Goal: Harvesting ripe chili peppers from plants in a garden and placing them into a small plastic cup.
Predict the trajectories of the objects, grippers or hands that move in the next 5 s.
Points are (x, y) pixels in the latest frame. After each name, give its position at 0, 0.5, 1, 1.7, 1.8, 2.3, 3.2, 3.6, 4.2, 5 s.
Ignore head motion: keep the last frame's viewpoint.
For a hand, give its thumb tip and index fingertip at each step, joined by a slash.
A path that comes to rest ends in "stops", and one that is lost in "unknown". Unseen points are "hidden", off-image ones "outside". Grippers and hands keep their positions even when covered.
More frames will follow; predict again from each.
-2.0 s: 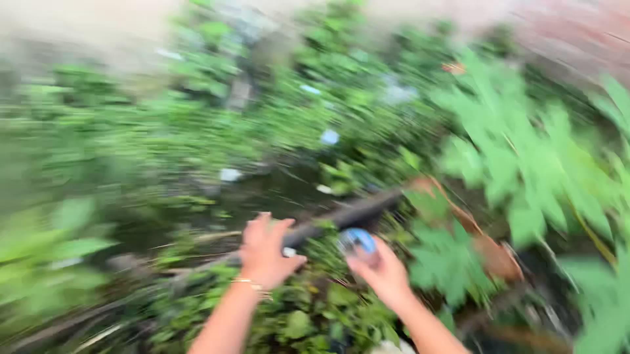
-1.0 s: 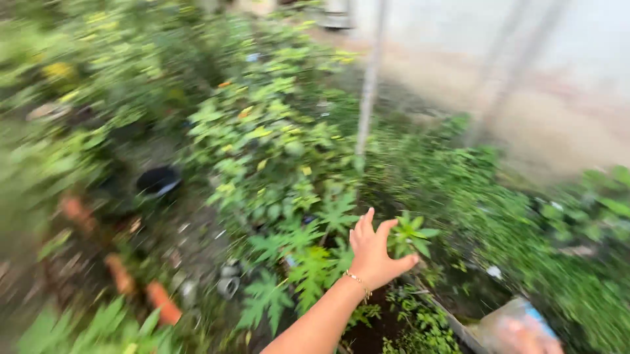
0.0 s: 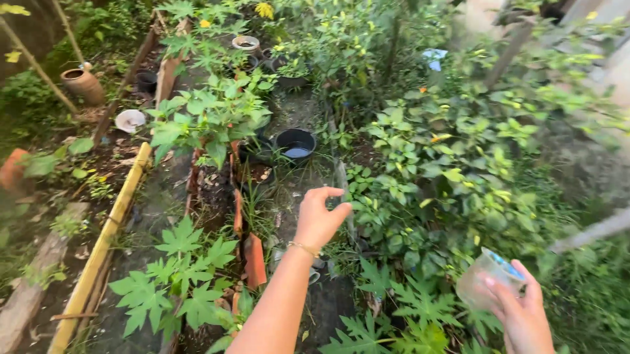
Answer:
clear plastic cup with blue rim: (489, 281) (412, 194) (389, 144) (326, 84) (312, 55) (279, 16) (289, 100) (292, 107) (293, 120) hidden
black bucket with wire handle: (295, 145) (295, 145) (295, 145) (295, 145) (295, 145) (295, 145) (295, 145) (297, 143) (294, 144) (264, 77)
right hand: (493, 285)/(513, 267) (420, 200)/(427, 177) (376, 163)/(380, 146) (326, 82)/(330, 71) (312, 57)/(318, 46) (279, 15)/(281, 5) (287, 98)/(286, 97) (292, 108)/(288, 107) (294, 119)/(289, 119) unknown

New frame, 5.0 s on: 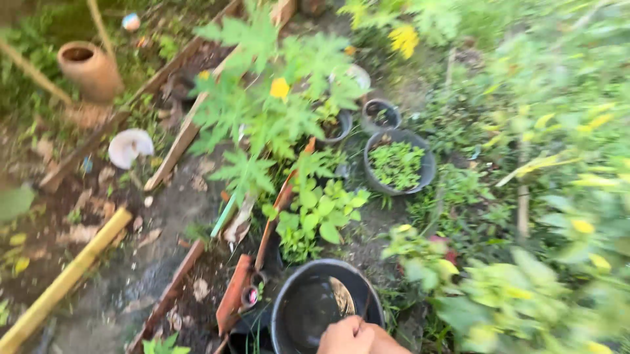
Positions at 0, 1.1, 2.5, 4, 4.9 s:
black bucket with wire handle: (325, 311) (462, 150) (469, 95) (490, 140) (402, 167)
left hand: (366, 327)/(358, 330) (484, 95)/(470, 122) (480, 71)/(470, 84) (527, 119)/(506, 132) (420, 167)/(409, 174)

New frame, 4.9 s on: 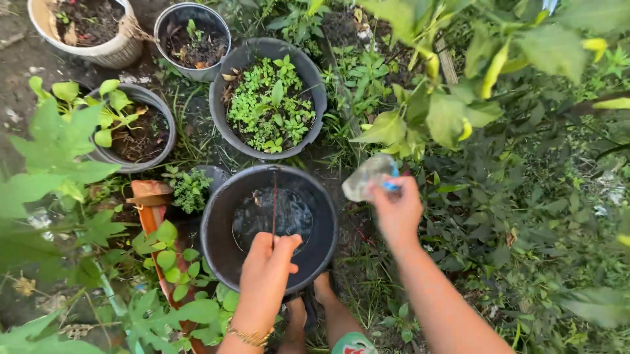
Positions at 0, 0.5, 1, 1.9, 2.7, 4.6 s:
clear plastic cup with blue rim: (370, 179) (438, 172) (482, 167) hidden (393, 175) hidden
black bucket with wire handle: (270, 229) (281, 224) (288, 218) (343, 245) (271, 235) (238, 220)
left hand: (295, 235)/(288, 250) (302, 228)/(296, 244) (308, 227)/(302, 241) (395, 284)/(367, 274) (293, 237)/(288, 252) (305, 205)/(284, 204)
right hand: (372, 186)/(388, 185) (453, 170)/(450, 173) (493, 170)/(478, 176) (323, 242)/(321, 231) (409, 159)/(413, 154) unknown

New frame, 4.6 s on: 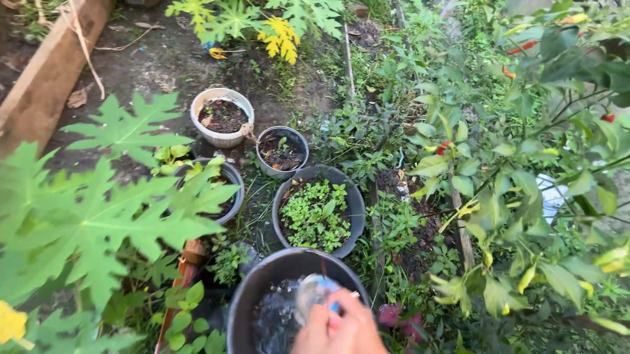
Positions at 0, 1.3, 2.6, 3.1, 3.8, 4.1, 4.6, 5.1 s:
clear plastic cup with blue rim: hidden hidden hidden (430, 168) outside outside outside hidden
black bucket with wire handle: (295, 313) (312, 236) (343, 260) (456, 153) outside outside outside outside
left hand: (357, 322)/(336, 313) (336, 249)/(321, 258) (345, 195)/(331, 233) outside outside outside outside outside

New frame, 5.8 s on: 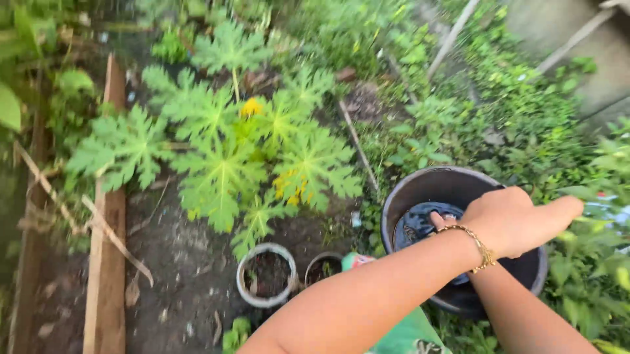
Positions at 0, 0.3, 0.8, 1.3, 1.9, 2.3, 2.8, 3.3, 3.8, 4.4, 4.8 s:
clear plastic cup with blue rim: hidden hidden (357, 145) (402, 99) (406, 162) (397, 130) (358, 115) (328, 152) (356, 71) (385, 86) (374, 76)
black bucket with wire handle: (461, 241) (451, 195) (387, 123) (353, 73) (333, 125) (349, 113) (352, 92) (349, 76) (337, 72) (327, 73) (332, 76)
left hand: (574, 206)/(522, 240) (570, 141)/(526, 183) (418, 96)/(408, 118) (350, 70)/(347, 78) (322, 123)/(322, 129) (343, 117)/(343, 121) (365, 97)/(361, 96) (377, 77)/(367, 82) (345, 71)/(340, 78) stops
right hand: (417, 249)/(422, 222) (410, 201)/(410, 192) (358, 153)/(360, 150) (393, 106)/(408, 105) (413, 151)/(410, 160) (396, 126)/(404, 128) (343, 126)/(342, 115) (297, 155)/(300, 147) (349, 77)/(360, 67) (380, 87)/(393, 74) (369, 81)/(381, 67)

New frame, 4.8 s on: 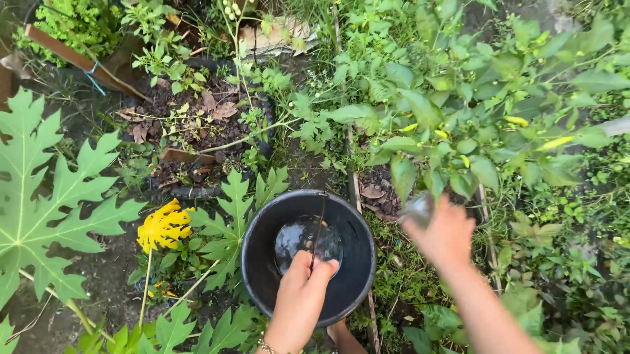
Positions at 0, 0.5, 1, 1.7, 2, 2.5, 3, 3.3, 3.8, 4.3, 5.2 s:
clear plastic cup with blue rim: (417, 210) (369, 248) (327, 281) (346, 214) (288, 107) (221, 49) outside (136, 48) hidden hidden (473, 46)
black bucket with wire handle: (308, 258) (351, 259) (361, 284) (293, 229) (239, 198) (156, 118) (96, 79) (45, 40) outside outside outside
left hand: (331, 262)/(318, 277) (408, 292)/(383, 291) (445, 303)/(416, 312) (312, 216)/(314, 237) (272, 183)/(272, 208) (180, 95)/(190, 122) (90, 52)/(112, 69) (37, 7)/(69, 30) outside outside outside
right hand: (403, 223)/(438, 193) (344, 259)/(342, 241) (324, 298)/(324, 266) (344, 244)/(353, 192) (283, 127)/(298, 87) (217, 65)/(230, 31) (167, 21)/outside (152, 63)/(117, 20) (178, 37)/(177, 55) (228, 57)/(226, 49) (464, 37)/(484, 26)

